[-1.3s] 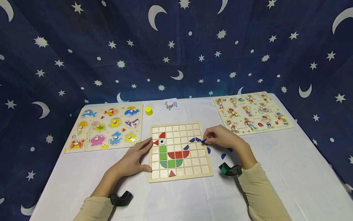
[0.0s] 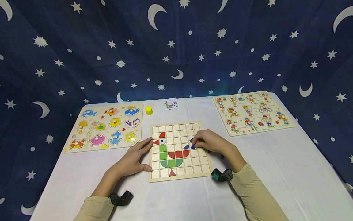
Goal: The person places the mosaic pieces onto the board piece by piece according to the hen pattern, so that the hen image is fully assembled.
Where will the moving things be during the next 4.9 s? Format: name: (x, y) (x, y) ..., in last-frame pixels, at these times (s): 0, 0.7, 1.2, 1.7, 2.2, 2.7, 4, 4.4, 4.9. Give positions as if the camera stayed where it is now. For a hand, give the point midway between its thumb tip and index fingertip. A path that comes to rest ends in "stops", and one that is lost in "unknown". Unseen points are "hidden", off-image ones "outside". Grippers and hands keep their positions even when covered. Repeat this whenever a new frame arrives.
blue half-round mosaic piece: (207, 141) (207, 141) (207, 141) (207, 140) (208, 141) (208, 141) (199, 145) stops
right hand: (194, 147) (194, 148) (205, 140) (208, 142) (210, 142) (211, 143) (202, 148) (204, 147) (205, 146)

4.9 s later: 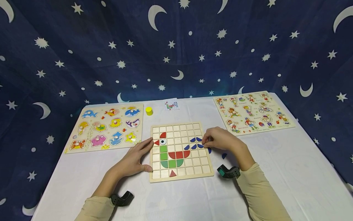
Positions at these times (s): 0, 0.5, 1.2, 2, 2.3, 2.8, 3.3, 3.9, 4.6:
blue half-round mosaic piece: (210, 150) (210, 150) (210, 147) (205, 144) (198, 150) (195, 154) stops
right hand: (205, 147) (211, 148) (211, 149) (207, 146) (199, 149) (197, 153) (197, 155) (196, 157) (226, 147)

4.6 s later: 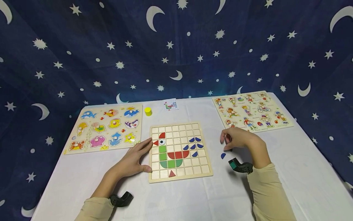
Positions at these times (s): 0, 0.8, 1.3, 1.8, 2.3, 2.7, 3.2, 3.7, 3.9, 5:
blue half-round mosaic piece: (230, 150) (225, 146) (215, 141) (212, 145) (202, 151) (201, 153) stops
right hand: (225, 147) (229, 149) (217, 144) (214, 147) (205, 151) (205, 153) (205, 155) (205, 155) (205, 155) (209, 148)

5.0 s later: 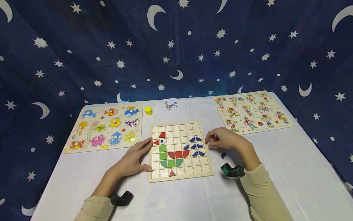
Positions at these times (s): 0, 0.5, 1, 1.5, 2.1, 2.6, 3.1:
blue half-round mosaic piece: (223, 155) (223, 154) (216, 148) (210, 144) (201, 152) (202, 159) (202, 161)
right hand: (210, 147) (221, 153) (219, 150) (214, 146) (204, 154) (206, 160) (204, 162)

